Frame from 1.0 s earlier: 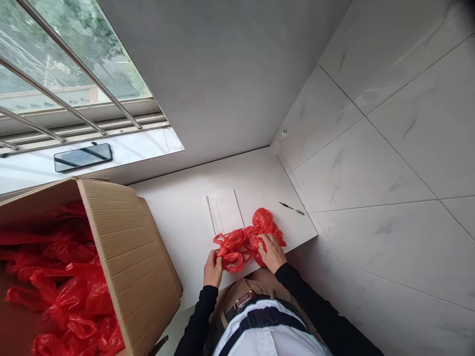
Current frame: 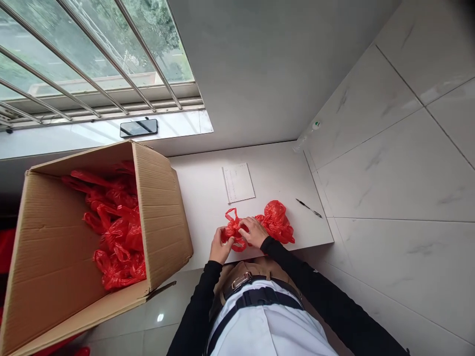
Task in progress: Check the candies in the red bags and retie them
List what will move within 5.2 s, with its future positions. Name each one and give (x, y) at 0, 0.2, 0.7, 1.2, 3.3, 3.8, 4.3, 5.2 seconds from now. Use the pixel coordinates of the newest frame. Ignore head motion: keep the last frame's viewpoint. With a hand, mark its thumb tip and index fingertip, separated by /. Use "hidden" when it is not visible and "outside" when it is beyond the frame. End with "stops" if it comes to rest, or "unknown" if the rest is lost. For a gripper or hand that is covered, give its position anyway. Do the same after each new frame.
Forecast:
red plastic candy bag: (235, 232) (237, 230) (238, 227) (237, 224) (231, 227) (234, 231) (235, 230) (210, 252)
left hand: (233, 235)/(229, 230) (222, 229)/(221, 230) (214, 224)/(214, 226) (209, 227)/(211, 225) (212, 227)/(215, 228) (216, 226)/(221, 227) (213, 223)/(217, 223) (239, 265)/(224, 234)
right hand: (240, 230)/(239, 228) (254, 224)/(251, 223) (259, 219)/(257, 216) (264, 222)/(262, 217) unknown

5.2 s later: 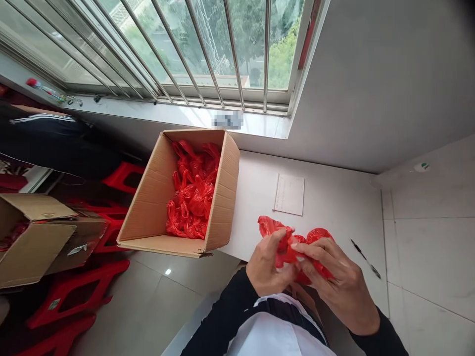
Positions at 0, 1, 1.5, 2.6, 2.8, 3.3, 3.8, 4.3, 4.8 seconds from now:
red plastic candy bag: (278, 240) (282, 233) (274, 249) (277, 263) (272, 265) (272, 241) (249, 243) (263, 236) (262, 247)
left hand: (298, 266)/(295, 231) (295, 240)/(295, 243) (277, 246)/(286, 240) (275, 264)/(289, 257) (264, 256)/(275, 254) (247, 230)/(253, 237) (249, 227)/(266, 232) (264, 236)/(272, 229) (274, 241)/(266, 259)
right hand: (302, 262)/(291, 250) (305, 268)/(303, 266) (292, 239)/(280, 232) (286, 259)/(272, 257) (272, 267)/(268, 264) (283, 239)/(283, 244) (253, 246)/(256, 241) (263, 237)/(259, 234) (285, 238)/(282, 234)

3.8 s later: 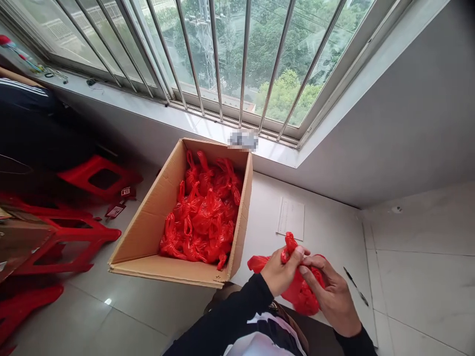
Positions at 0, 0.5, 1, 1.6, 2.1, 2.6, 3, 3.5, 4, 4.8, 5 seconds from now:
red plastic candy bag: (282, 267) (297, 260) (297, 272) (295, 267) (290, 260) (302, 249) (270, 235) (272, 235) (220, 204) (215, 198) hidden
left hand: (304, 251)/(313, 257) (321, 261)/(323, 254) (338, 267)/(326, 286) (303, 258)/(327, 254) (281, 261)/(300, 247) (296, 241)/(301, 241) (293, 242)/(293, 257) (281, 243)/(272, 226) (213, 185)/(214, 185) unknown
right hand: (304, 271)/(301, 265) (323, 262)/(314, 258) (343, 264)/(334, 259) (332, 253)/(313, 250) (356, 273)/(348, 274) (367, 256)/(353, 239) (291, 255)/(290, 236) (283, 251)/(278, 237) (314, 261)/(310, 251) (314, 297)/(309, 296) (321, 293)/(323, 288)

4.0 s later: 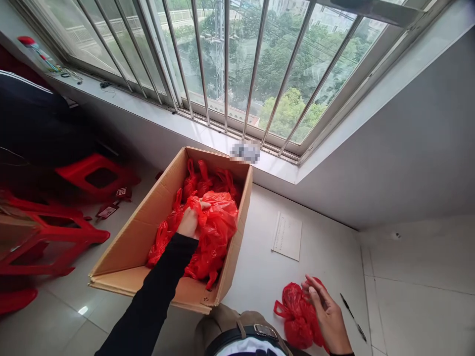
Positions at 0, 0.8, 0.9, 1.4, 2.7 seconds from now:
red plastic candy bag: (217, 218) (212, 209) hidden hidden hidden
red plastic candy bag: (297, 326) (297, 326) (297, 326) (298, 292) (274, 284)
right hand: (311, 289)/(307, 276) (309, 329)/(304, 327) (317, 324)/(319, 318) (309, 310)/(313, 299) (302, 296)/(299, 296)

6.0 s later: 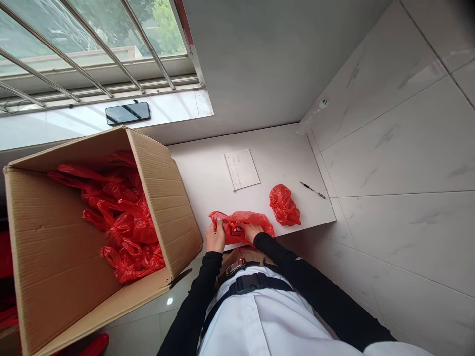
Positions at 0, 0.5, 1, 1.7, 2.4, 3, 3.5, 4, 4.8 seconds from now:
red plastic candy bag: (240, 226) (244, 226) (246, 228) (238, 243) (235, 248) (229, 240) (233, 243) (229, 219) (98, 278)
left hand: (221, 217)/(224, 230) (224, 217)/(226, 230) (228, 222)/(229, 223) (247, 249)/(247, 250) (239, 250)/(246, 256) (235, 265)/(238, 261) (220, 239)/(225, 236) (189, 252)/(193, 237) (76, 288)/(61, 284)

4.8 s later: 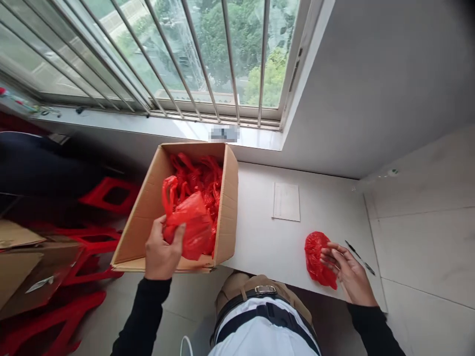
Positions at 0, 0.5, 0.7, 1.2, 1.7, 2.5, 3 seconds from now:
red plastic candy bag: (190, 225) (179, 229) stops
red plastic candy bag: (320, 259) (320, 259) (318, 255) (302, 245) (289, 246) (281, 241) (282, 232)
right hand: (333, 249)/(328, 244) (325, 257)/(325, 252) (325, 264)/(333, 258) (308, 245)/(307, 247) (302, 246)/(302, 235) (303, 242)/(305, 241) (306, 242)/(303, 238)

